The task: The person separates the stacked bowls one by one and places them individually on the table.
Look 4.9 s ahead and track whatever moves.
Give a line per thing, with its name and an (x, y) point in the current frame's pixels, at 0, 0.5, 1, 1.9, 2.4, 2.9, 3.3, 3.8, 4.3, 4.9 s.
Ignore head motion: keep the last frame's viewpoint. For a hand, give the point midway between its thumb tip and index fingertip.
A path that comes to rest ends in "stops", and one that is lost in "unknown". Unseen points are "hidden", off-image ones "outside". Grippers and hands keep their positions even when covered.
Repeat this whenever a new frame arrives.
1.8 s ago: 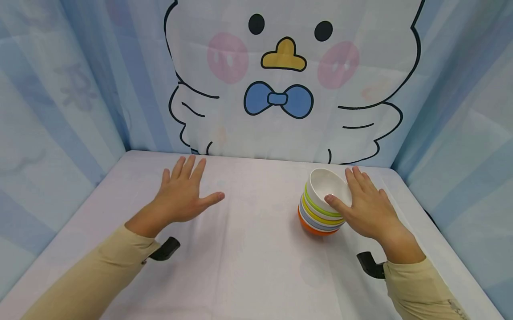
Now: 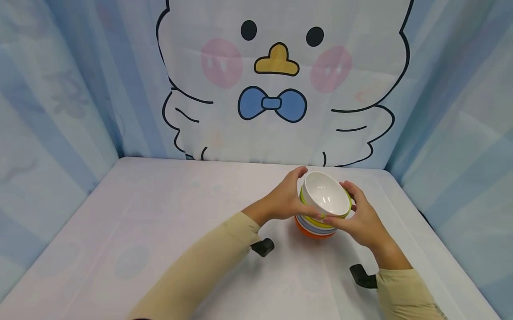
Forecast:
white bowl: (326, 194) (327, 194) (326, 189) (295, 171) (266, 170) (237, 175) (217, 179) (204, 185) (197, 188) (193, 189)
left hand: (316, 188) (324, 189) (322, 185) (290, 169) (261, 169) (234, 174) (215, 178) (200, 184) (192, 187) (189, 189)

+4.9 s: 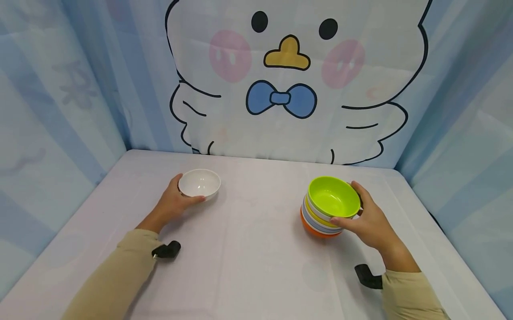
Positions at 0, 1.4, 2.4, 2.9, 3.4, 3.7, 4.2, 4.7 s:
white bowl: (200, 184) (194, 180) (189, 176) stops
left hand: (195, 184) (190, 181) (185, 178) unknown

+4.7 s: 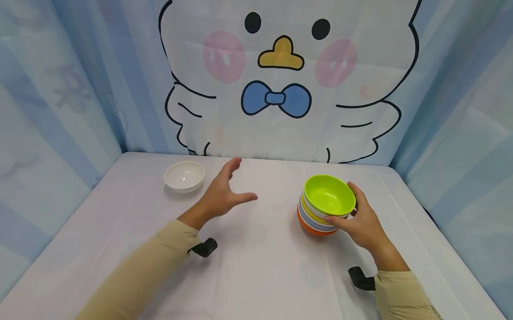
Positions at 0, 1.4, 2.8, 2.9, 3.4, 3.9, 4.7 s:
left hand: (250, 176) (315, 190) (327, 191) stops

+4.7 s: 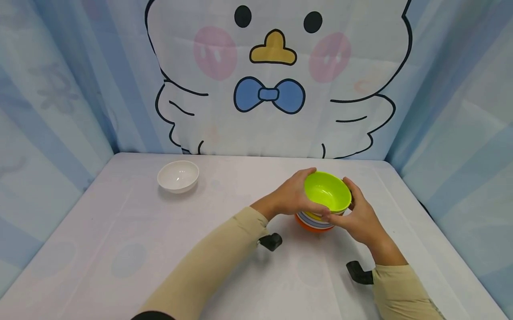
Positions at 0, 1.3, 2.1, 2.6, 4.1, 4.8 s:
lime green bowl: (328, 192) (315, 170) (261, 156) (238, 164) (227, 176) (227, 176)
left hand: (322, 187) (310, 167) (258, 154) (236, 161) (224, 175) (223, 174)

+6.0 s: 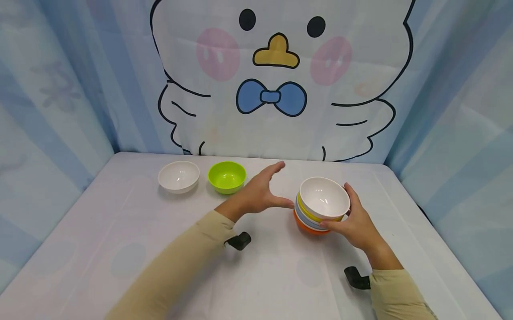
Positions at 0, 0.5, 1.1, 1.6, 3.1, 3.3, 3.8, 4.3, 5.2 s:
white bowl: (325, 197) (325, 197) (327, 197) (328, 197) (284, 178) (267, 178) (240, 182) (215, 190) (175, 203)
left hand: (291, 183) (314, 188) (323, 192) (323, 193) (279, 177) (264, 177) (238, 181) (213, 189) (174, 202)

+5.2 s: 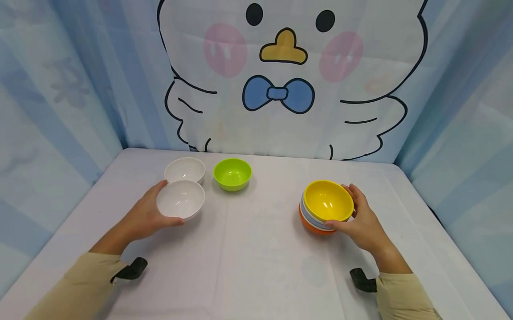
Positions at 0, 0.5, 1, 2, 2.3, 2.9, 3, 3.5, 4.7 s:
left hand: (180, 199) (174, 204) (173, 205) (175, 199) (189, 193) (247, 195) (255, 195) (287, 196) (324, 198)

